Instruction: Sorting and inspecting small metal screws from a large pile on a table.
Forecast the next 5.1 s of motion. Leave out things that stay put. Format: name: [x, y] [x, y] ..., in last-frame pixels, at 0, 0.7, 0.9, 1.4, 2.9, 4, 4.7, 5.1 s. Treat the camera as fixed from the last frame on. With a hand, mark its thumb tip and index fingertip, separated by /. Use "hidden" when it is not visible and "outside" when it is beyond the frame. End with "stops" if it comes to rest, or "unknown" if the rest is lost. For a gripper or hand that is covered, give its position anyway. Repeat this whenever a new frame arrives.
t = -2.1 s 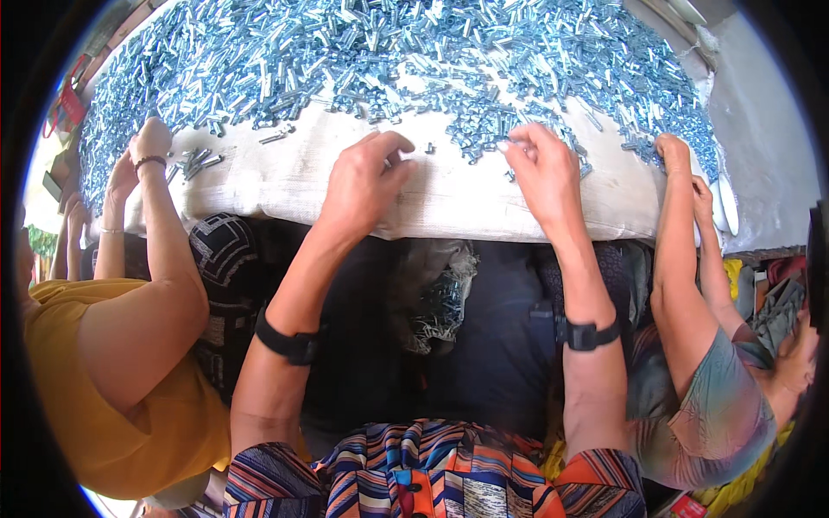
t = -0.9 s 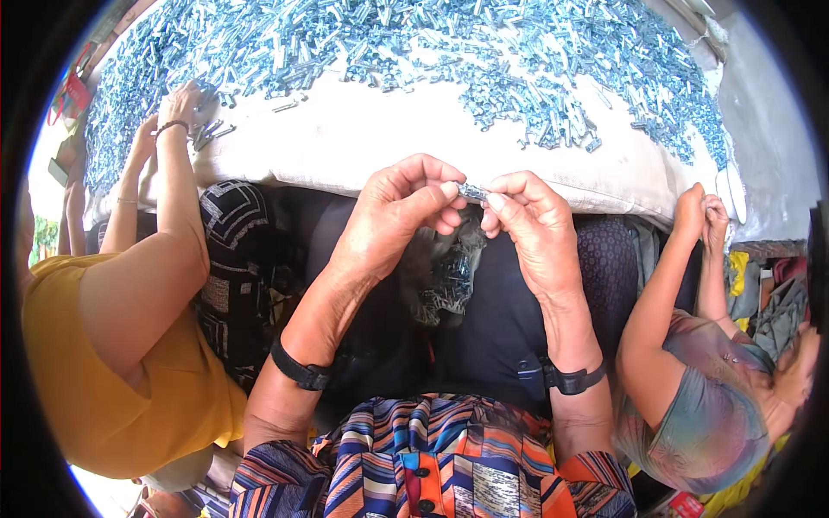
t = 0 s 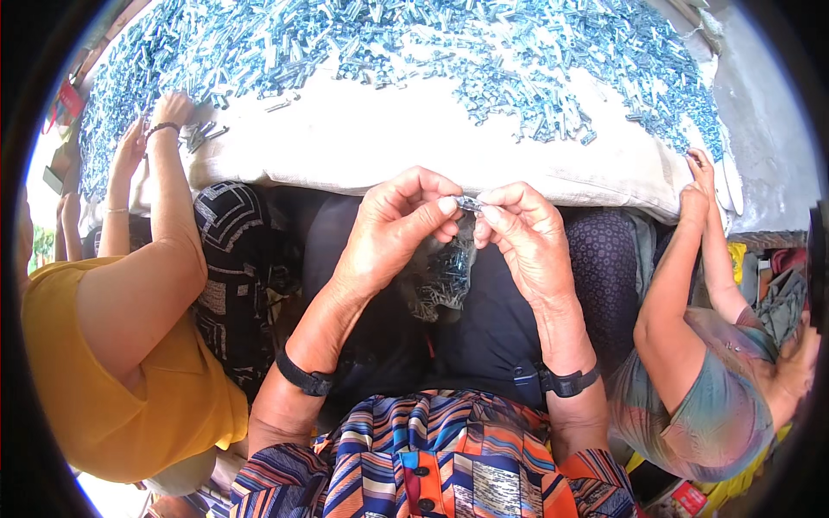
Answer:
metal anchor sleeve: [470, 203] [476, 244] hidden hidden hidden hidden hidden hidden
metal anchor sleeve: hidden hidden hidden [539, 118] [478, 187] [483, 246] hidden hidden
left hand: [450, 203]/[457, 197] [468, 249]/[458, 250] [468, 271]/[458, 262] [441, 138]/[444, 125] [452, 183]/[453, 185] [473, 246]/[471, 244] [453, 151]/[447, 142] [475, 131]/[463, 120]
right hand: [492, 209]/[487, 204] [494, 226]/[490, 231] [536, 128]/[541, 124] [540, 122]/[544, 123] [503, 181]/[497, 181] [503, 235]/[493, 244] [570, 147]/[571, 138] [557, 137]/[564, 120]

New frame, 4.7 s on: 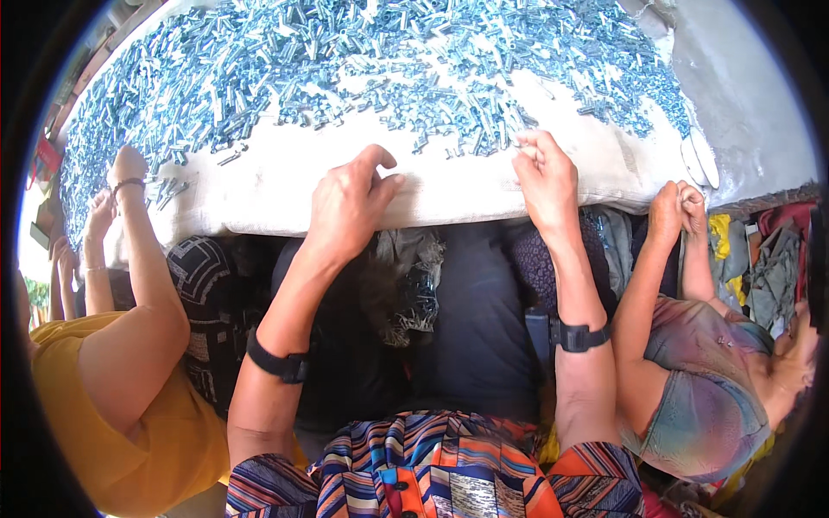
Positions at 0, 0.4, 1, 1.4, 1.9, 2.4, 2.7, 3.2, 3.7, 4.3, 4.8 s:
small metal plug: hidden hidden [407, 187] [410, 219] hidden hidden hidden hidden hidden hidden hidden
metal anchor sleeve: hidden [509, 137] [460, 189] [423, 218] [422, 274] hidden hidden hidden hidden hidden hidden
small metal plug: hidden hidden hidden hidden hidden hidden hidden hidden [408, 190] [401, 228] hidden
metal anchor sleeve: hidden hidden hidden hidden hidden hidden hidden [484, 148] [449, 189] [416, 230] [418, 286]
left hand: [393, 180]/[387, 171] [417, 154]/[404, 145] [399, 191]/[407, 185] [397, 218]/[405, 216] [415, 281]/[418, 268] [406, 247]/[402, 241] [431, 166]/[425, 152] [434, 159]/[426, 151] [404, 188]/[405, 185] [390, 225]/[397, 224] [410, 292]/[414, 283]
right hand: [517, 154]/[517, 144] [504, 145]/[510, 126] [477, 188]/[477, 181] [448, 216]/[449, 211] [440, 254]/[436, 261] [482, 171]/[491, 159] [486, 150]/[492, 132] [480, 155]/[491, 146] [462, 205]/[463, 190] [436, 235]/[424, 240] [431, 276]/[422, 296]

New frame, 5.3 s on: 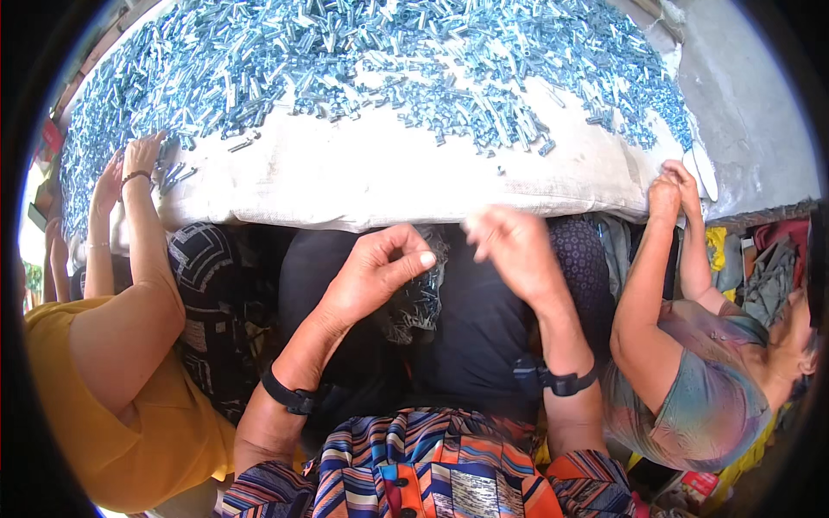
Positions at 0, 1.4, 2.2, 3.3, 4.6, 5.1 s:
small metal plug: hidden [406, 165] [396, 193] [416, 273] hidden hidden
metal anchor sleeve: hidden hidden [522, 116] [426, 271] hidden hidden
metal anchor sleeve: hidden hidden hidden hidden [499, 159] [478, 177]
left hand: [433, 260]/[424, 262] [403, 168]/[397, 161] [392, 193]/[395, 194] [413, 272]/[417, 263] [393, 122]/[389, 118] [404, 125]/[397, 118]
right hand: [472, 224]/[474, 230] [510, 144]/[512, 130] [519, 118]/[519, 110] [442, 263]/[432, 266] [513, 153]/[511, 156] [491, 174]/[494, 172]

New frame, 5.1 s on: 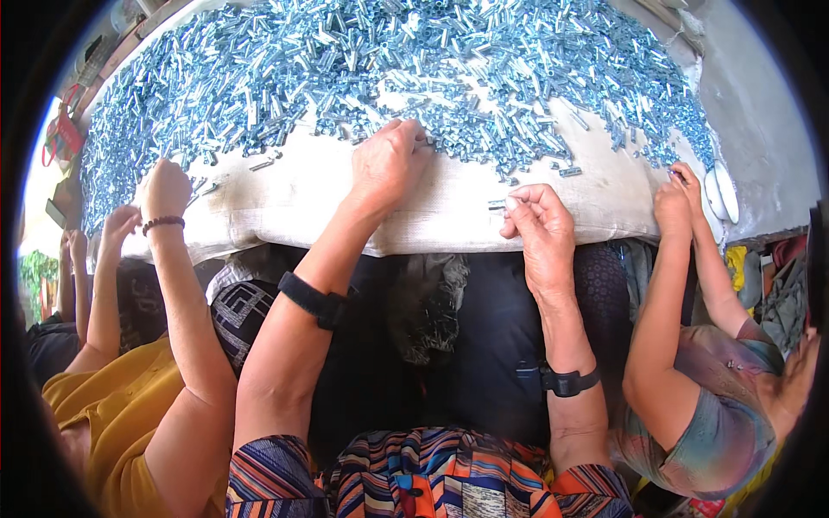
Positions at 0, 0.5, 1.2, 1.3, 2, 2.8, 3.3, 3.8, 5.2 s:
metal anchor sleeve: [497, 205] [503, 201] [453, 260] [451, 265] [447, 310] hidden hidden hidden hidden
metal anchor sleeve: hidden hidden hidden hidden hidden [562, 177] [528, 217] [469, 250] hidden
left hand: [424, 148]/[417, 141] [413, 150]/[410, 139] [428, 260]/[438, 253] [426, 265]/[434, 260] [441, 319]/[445, 313] [516, 207]/[521, 190] [476, 195]/[469, 198] [440, 250]/[448, 246] [428, 157]/[431, 144]
right hand: [510, 202]/[513, 199] [516, 199]/[514, 196] [475, 260]/[473, 258] [476, 261]/[470, 259] [469, 301]/[458, 307] [575, 179]/[579, 179] [548, 220]/[541, 213] [495, 250]/[489, 249] [508, 168]/[512, 160]

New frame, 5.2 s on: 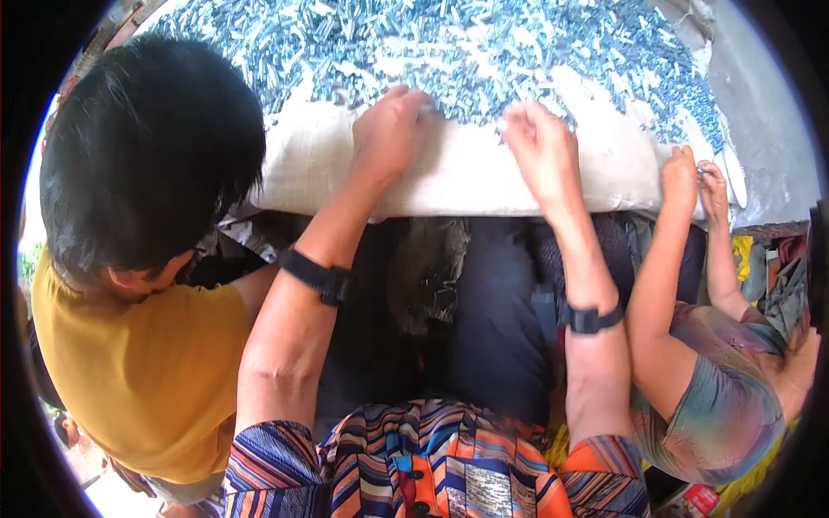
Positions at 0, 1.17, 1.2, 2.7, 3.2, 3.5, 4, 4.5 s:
metal anchor sleeve: hidden [501, 153] [497, 156] [450, 237] [444, 240] [443, 241] [438, 283] hidden
small metal plug: hidden [422, 113] [423, 118] [433, 237] [426, 239] [429, 241] hidden hidden
left hand: [425, 118]/[428, 106] [422, 117]/[422, 114] [422, 122]/[426, 122] [421, 239]/[429, 234] [412, 239]/[420, 234] [416, 241]/[424, 236] [427, 287]/[421, 286] [408, 126]/[404, 116]
right hand: [507, 127]/[512, 120] [511, 168]/[515, 160] [508, 170]/[512, 163] [469, 237]/[468, 235] [466, 245]/[464, 241] [463, 244]/[463, 241] [458, 279]/[453, 277] [474, 251]/[476, 246]

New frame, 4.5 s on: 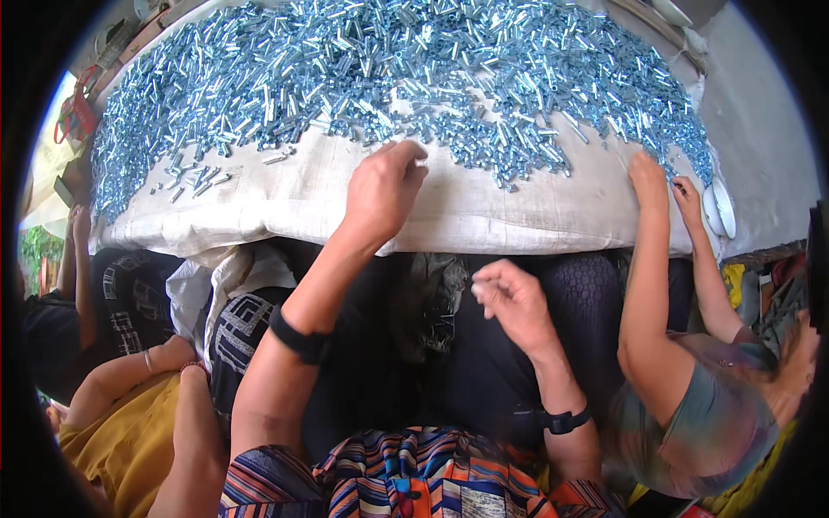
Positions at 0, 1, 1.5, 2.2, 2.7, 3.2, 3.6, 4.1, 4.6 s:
small metal plug: hidden [436, 169] [438, 244] [441, 282] hidden hidden hidden hidden hidden
metal anchor sleeve: hidden [490, 173] [465, 248] [449, 284] [452, 294] hidden hidden hidden hidden
small metal plug: hidden hidden hidden hidden hidden hidden [381, 162] [386, 197] [429, 250]
metal anchor sleeve: hidden hidden hidden hidden hidden hidden [399, 113] [412, 180] [456, 245]
left hand: [421, 171]/[418, 161] [436, 171]/[432, 173] [427, 241]/[433, 239] [434, 279]/[434, 277] [436, 259]/[437, 252] [385, 147]/[385, 141] [374, 164]/[372, 157] [377, 200]/[380, 196] [422, 250]/[426, 248]
right hand: [475, 289]/[477, 284] [493, 180]/[489, 164] [489, 242]/[488, 241] [469, 282]/[465, 283] [470, 291]/[470, 290] [465, 236]/[468, 240] [400, 114]/[403, 115] [420, 197]/[417, 192] [472, 235]/[470, 240]

